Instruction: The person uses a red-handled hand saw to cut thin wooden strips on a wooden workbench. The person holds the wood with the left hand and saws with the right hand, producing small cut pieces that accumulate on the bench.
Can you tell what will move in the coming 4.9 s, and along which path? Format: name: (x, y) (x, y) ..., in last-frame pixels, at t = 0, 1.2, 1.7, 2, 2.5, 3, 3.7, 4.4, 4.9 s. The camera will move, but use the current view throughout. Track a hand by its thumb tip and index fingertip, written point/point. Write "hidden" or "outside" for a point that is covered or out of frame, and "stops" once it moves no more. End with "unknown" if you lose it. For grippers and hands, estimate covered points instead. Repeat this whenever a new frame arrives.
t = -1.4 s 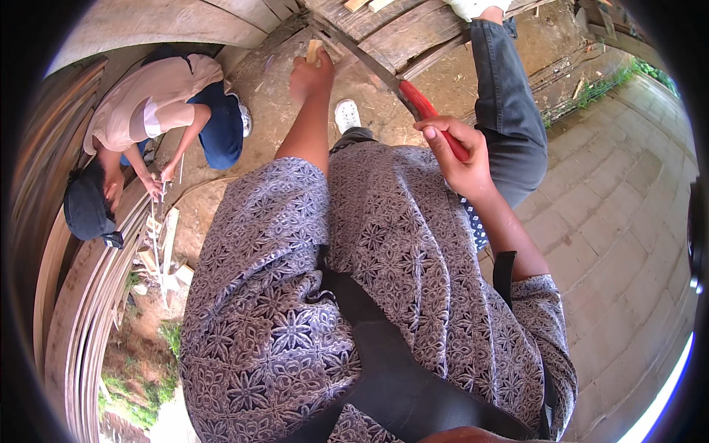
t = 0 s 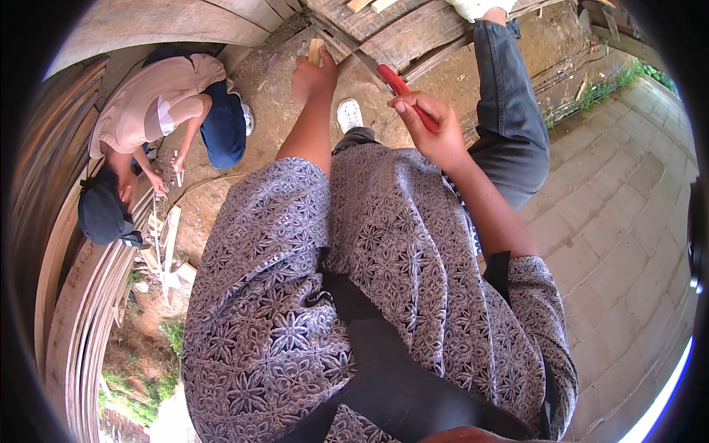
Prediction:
red-handled hand saw: (382, 72) (416, 104) (393, 74) (376, 52) (448, 69) (401, 84) (372, 61) (372, 52) (439, 134)
short pale wooden strip: (315, 52) (313, 49) (310, 52) (310, 47) (309, 47) (313, 51) (322, 56) (325, 57) (326, 60)
left hand: (326, 49)/(308, 64) (323, 46)/(308, 63) (322, 45)/(308, 63) (323, 42)/(305, 58) (322, 44)/(307, 62) (328, 49)/(311, 65) (335, 54)/(319, 69) (338, 54)/(322, 70) (340, 59)/(324, 72)
right hand: (397, 105)/(394, 103) (443, 150)/(437, 149) (418, 113)/(415, 114) (398, 78)/(395, 79) (469, 129)/(460, 127) (435, 134)/(432, 133) (384, 83)/(383, 83) (381, 68)/(379, 68) (471, 192)/(466, 193)

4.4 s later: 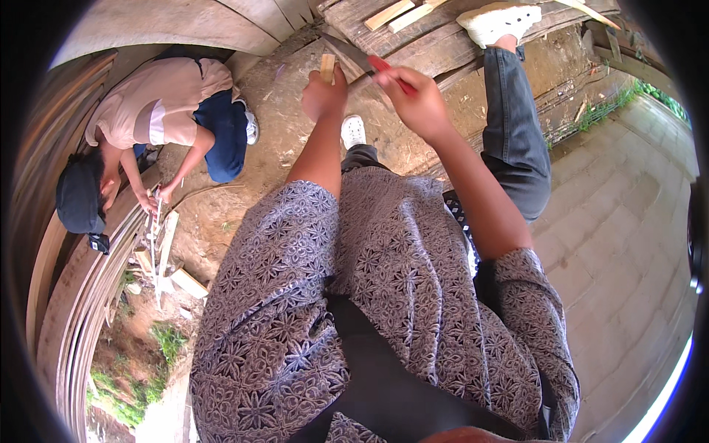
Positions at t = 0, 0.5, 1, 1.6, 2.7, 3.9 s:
red-handled hand saw: (373, 63) (439, 146) (432, 128) (392, 88) (380, 79) (366, 69)
right hand: (382, 79)/(380, 79) (471, 207)/(467, 208) (463, 179)/(458, 178) (404, 123)/(402, 124) (411, 134)/(408, 141) (381, 104)/(376, 101)

